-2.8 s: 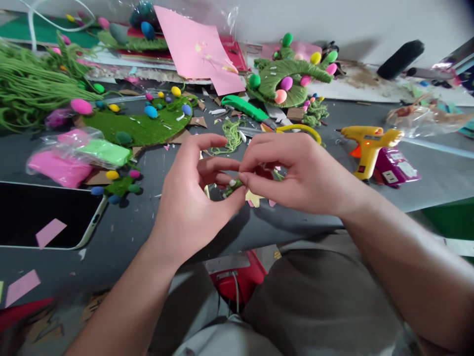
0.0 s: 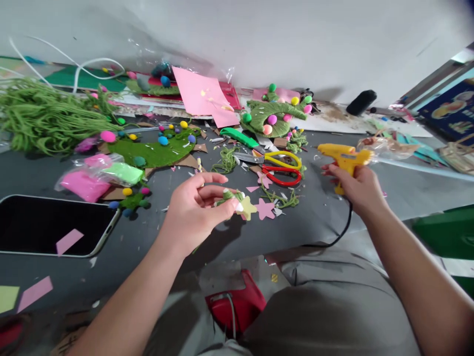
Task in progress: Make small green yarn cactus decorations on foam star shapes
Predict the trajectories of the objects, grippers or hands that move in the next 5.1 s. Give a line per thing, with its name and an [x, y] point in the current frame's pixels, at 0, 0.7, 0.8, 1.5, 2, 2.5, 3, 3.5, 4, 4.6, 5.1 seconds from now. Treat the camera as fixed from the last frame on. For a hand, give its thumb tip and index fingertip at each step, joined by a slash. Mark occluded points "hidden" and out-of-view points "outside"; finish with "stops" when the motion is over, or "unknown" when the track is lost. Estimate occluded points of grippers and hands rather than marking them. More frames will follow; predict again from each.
small white foam star wrapped in green yarn: [232, 200] [228, 199] [228, 199] [226, 199] [227, 196] [230, 199] [232, 201] [237, 214] [240, 217] [242, 221] [246, 226]
yellow hot glue gun: [344, 161] [308, 204] [307, 204] [306, 204] [313, 205] [343, 168] stops
left hand: [241, 200]/[225, 183] [240, 199]/[224, 182] [241, 199]/[225, 182] [240, 201]/[223, 179] [238, 198]/[220, 177] [239, 201]/[222, 177] [242, 204]/[224, 180] [247, 217]/[234, 189] [247, 222]/[236, 192] [250, 227]/[240, 194] [253, 232]/[247, 198]
right hand: [327, 166]/[326, 170] [292, 226]/[284, 223] [292, 226]/[284, 222] [291, 224]/[281, 223] [300, 225]/[294, 228] [331, 170]/[334, 181] [337, 184]/[348, 187] [267, 208]/[257, 202] [259, 213]/[249, 212] [255, 211]/[251, 208] [257, 226]/[255, 221]

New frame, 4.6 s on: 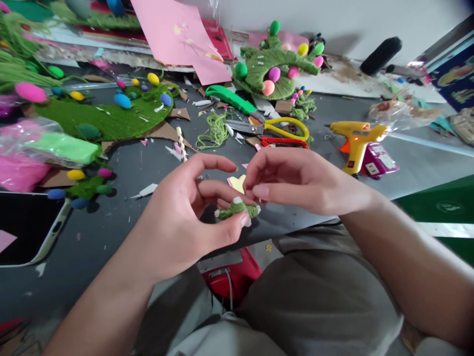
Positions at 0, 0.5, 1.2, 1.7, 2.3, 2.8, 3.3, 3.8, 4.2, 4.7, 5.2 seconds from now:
left hand: [249, 216]/[235, 174] [254, 223]/[244, 178] [253, 225]/[242, 180] [255, 222]/[241, 179] [254, 221]/[238, 178] [253, 211]/[232, 175] [254, 202]/[233, 174] [253, 203]/[232, 173] [253, 208]/[231, 174] [248, 214]/[232, 175] [251, 213]/[235, 174]
right hand: [256, 197]/[250, 192] [259, 216]/[255, 208] [261, 220]/[259, 209] [260, 222]/[255, 210] [256, 216]/[253, 205] [266, 183]/[277, 196] [370, 171]/[370, 173] [345, 168]/[355, 172] [343, 179]/[349, 185] [248, 217]/[246, 200] [254, 215]/[251, 202]

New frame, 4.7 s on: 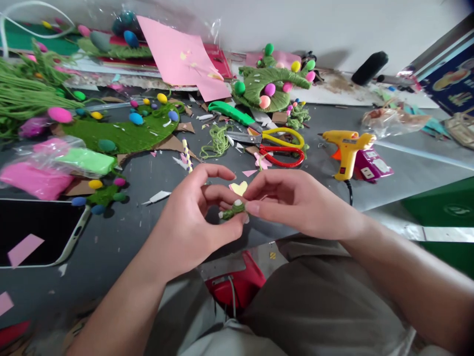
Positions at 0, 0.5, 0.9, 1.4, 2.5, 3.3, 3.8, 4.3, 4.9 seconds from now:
small white foam star wrapped in green yarn: [236, 210] [238, 210] [239, 208] [238, 206] [238, 204] [236, 198] [232, 193] [226, 186] [226, 179]
left hand: [248, 216]/[233, 182] [250, 215]/[236, 181] [250, 214]/[235, 180] [251, 209]/[232, 178] [248, 214]/[231, 177] [249, 209]/[226, 175] [248, 208]/[218, 175] [243, 189]/[211, 171] [239, 195]/[220, 176]
right hand: [248, 219]/[246, 204] [253, 217]/[250, 205] [252, 212]/[249, 204] [251, 209]/[247, 200] [252, 228]/[247, 201] [249, 190]/[247, 195] [247, 184]/[245, 194] [243, 182]/[237, 180] [243, 185]/[246, 180]

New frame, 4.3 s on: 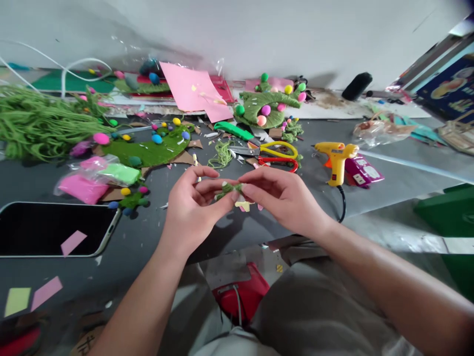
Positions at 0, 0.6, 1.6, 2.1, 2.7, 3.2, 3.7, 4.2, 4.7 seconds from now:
small white foam star wrapped in green yarn: [229, 190] [229, 184] [228, 192] [243, 176] [237, 162] [230, 167] [219, 158] [200, 147] [200, 144]
left hand: [242, 192]/[217, 179] [239, 197]/[224, 182] [234, 206]/[225, 185] [215, 180]/[211, 129] [223, 146]/[224, 146] [235, 175]/[228, 151] [220, 160]/[211, 142] [204, 147]/[194, 135] [196, 137]/[188, 131]
right hand: [242, 186]/[238, 185] [241, 188]/[244, 184] [247, 194]/[247, 193] [252, 173]/[254, 171] [246, 158]/[248, 159] [235, 164]/[234, 165] [241, 153]/[238, 147] [223, 165]/[230, 168] [227, 166]/[221, 166]

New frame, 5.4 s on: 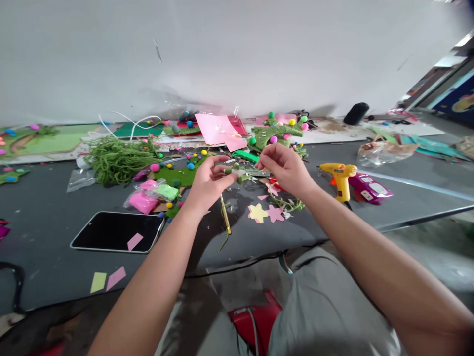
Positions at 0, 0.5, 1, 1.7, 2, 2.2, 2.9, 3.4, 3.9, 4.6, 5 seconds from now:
small white foam star wrapped in green yarn: [238, 174] [237, 168] [237, 169] [245, 179] [244, 181] [243, 180] [241, 176] [240, 173] [249, 188] [240, 177] [240, 176]
short green yarn strand: [259, 164] [353, 75] [289, 142] [254, 178] [252, 182] [250, 181] [248, 179] [245, 175] [254, 189] [247, 180] [246, 177]
left hand: [239, 174]/[228, 160] [239, 169]/[231, 159] [240, 171]/[232, 157] [253, 188]/[244, 166] [253, 186]/[246, 169] [253, 185]/[245, 170] [248, 183]/[239, 170] [245, 178]/[236, 167] [256, 199]/[248, 184] [250, 182]/[237, 172] [247, 179]/[237, 169]
right hand: [262, 157]/[264, 159] [342, 90]/[336, 111] [278, 156]/[276, 156] [259, 182]/[253, 173] [258, 182]/[252, 177] [256, 181]/[253, 179] [253, 182]/[250, 184] [253, 180]/[246, 182] [259, 189]/[256, 192] [251, 183]/[247, 185] [254, 182]/[246, 185]

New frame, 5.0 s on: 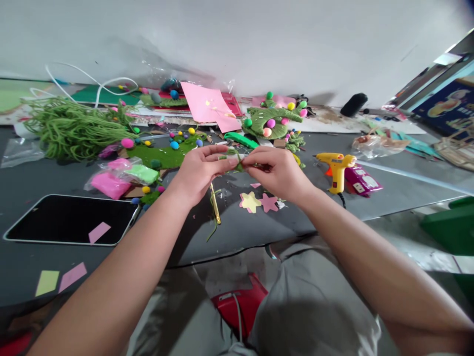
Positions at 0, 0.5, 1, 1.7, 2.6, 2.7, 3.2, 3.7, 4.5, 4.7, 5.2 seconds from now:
small white foam star wrapped in green yarn: [233, 158] [240, 175] [234, 162] [239, 165] [248, 178] [250, 175] [248, 167] [256, 166] [265, 190] [264, 190] [256, 179]
short green yarn strand: [240, 160] [247, 177] [240, 166] [245, 169] hidden hidden hidden hidden hidden hidden hidden
left hand: [242, 162]/[230, 151] [248, 186]/[239, 167] [244, 170]/[228, 153] [248, 171]/[232, 156] [254, 183]/[244, 166] [254, 181]/[246, 164] [259, 173]/[245, 160] [262, 168]/[250, 157] [273, 193]/[263, 178] [270, 192]/[260, 181] [265, 184]/[252, 172]
right hand: [250, 166]/[240, 170] [253, 177]/[251, 180] [249, 171]/[241, 172] [248, 178]/[248, 179] [260, 175]/[257, 179] [260, 173]/[257, 176] [262, 172]/[257, 173] [273, 175]/[264, 177] [269, 181]/[266, 185] stops

